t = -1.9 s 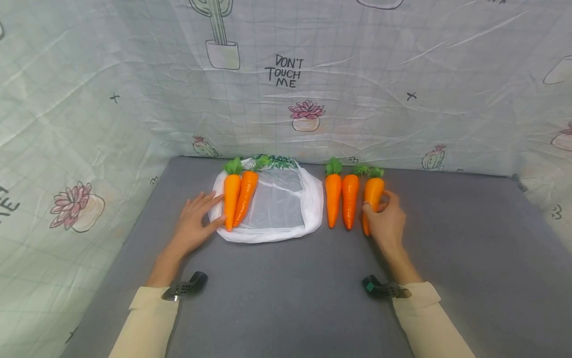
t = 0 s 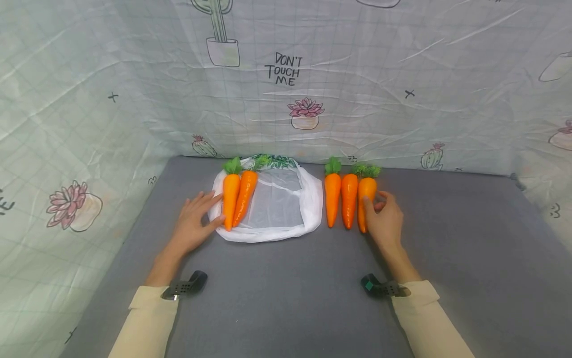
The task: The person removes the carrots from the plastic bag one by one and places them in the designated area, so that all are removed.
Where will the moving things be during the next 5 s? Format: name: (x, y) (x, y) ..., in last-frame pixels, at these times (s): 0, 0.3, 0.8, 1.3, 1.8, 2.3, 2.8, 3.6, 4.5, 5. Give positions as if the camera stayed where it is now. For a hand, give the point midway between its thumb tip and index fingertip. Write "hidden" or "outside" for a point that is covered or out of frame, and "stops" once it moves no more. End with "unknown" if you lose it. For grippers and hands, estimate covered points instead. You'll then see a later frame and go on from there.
right hand: (373, 195) (374, 194) (377, 190) (354, 177) (317, 173) (287, 175) (264, 182) (245, 190) stops

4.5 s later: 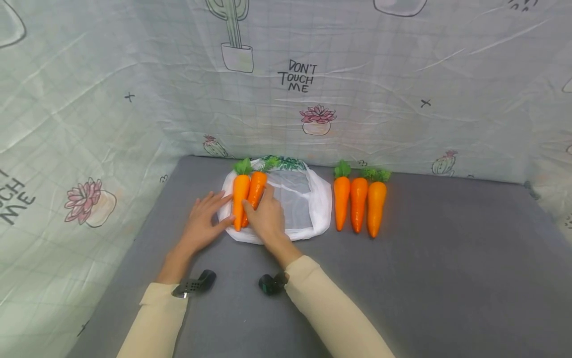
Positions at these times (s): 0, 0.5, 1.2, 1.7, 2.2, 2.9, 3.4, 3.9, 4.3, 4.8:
glossy dark orange toy carrot: (256, 193) (256, 193) (256, 195) (262, 192) (270, 187) (282, 184) (301, 182) (327, 184) (343, 187) (373, 191)
right hand: (253, 194) (254, 194) (255, 193) (261, 190) (269, 186) (284, 184) (305, 182) (330, 185) (347, 188) (377, 193)

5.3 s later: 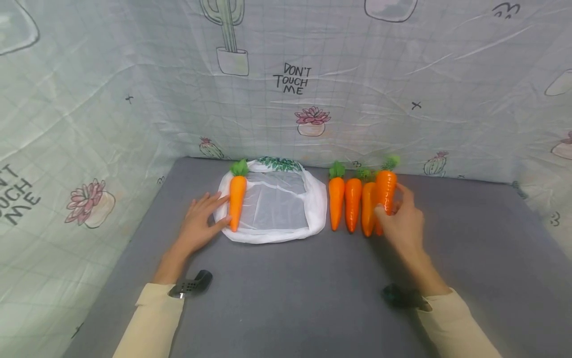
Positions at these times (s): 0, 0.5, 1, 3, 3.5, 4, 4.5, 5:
glossy dark orange toy carrot: (384, 195) (392, 201) (392, 206) (387, 207) stops
right hand: (389, 195) (397, 201) (397, 206) (393, 206) (392, 200) (370, 193) (331, 188) (295, 188)

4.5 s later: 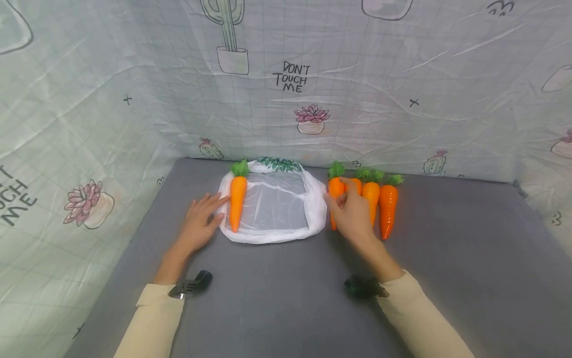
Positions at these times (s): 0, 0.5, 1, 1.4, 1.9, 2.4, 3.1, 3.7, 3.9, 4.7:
orange toy carrot: (237, 198) (237, 198) (237, 198) (237, 198) (237, 198) (237, 198) (238, 196) (240, 196) (241, 195) (246, 190)
right hand: (331, 187) (295, 187) (272, 191) (255, 196) (243, 196) (237, 198) (234, 198) (239, 198) (239, 198) (246, 191)

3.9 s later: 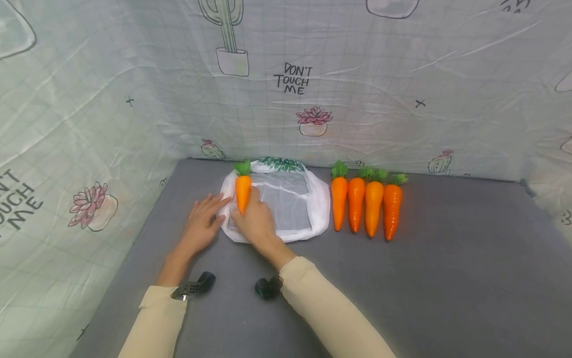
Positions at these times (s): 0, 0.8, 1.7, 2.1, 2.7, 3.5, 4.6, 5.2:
orange toy carrot: (243, 197) (248, 192) (269, 192) (281, 191) (308, 191) (347, 190) (394, 202) (412, 208)
right hand: (241, 200) (248, 194) (270, 195) (283, 196) (310, 195) (351, 191) (399, 204) (417, 210)

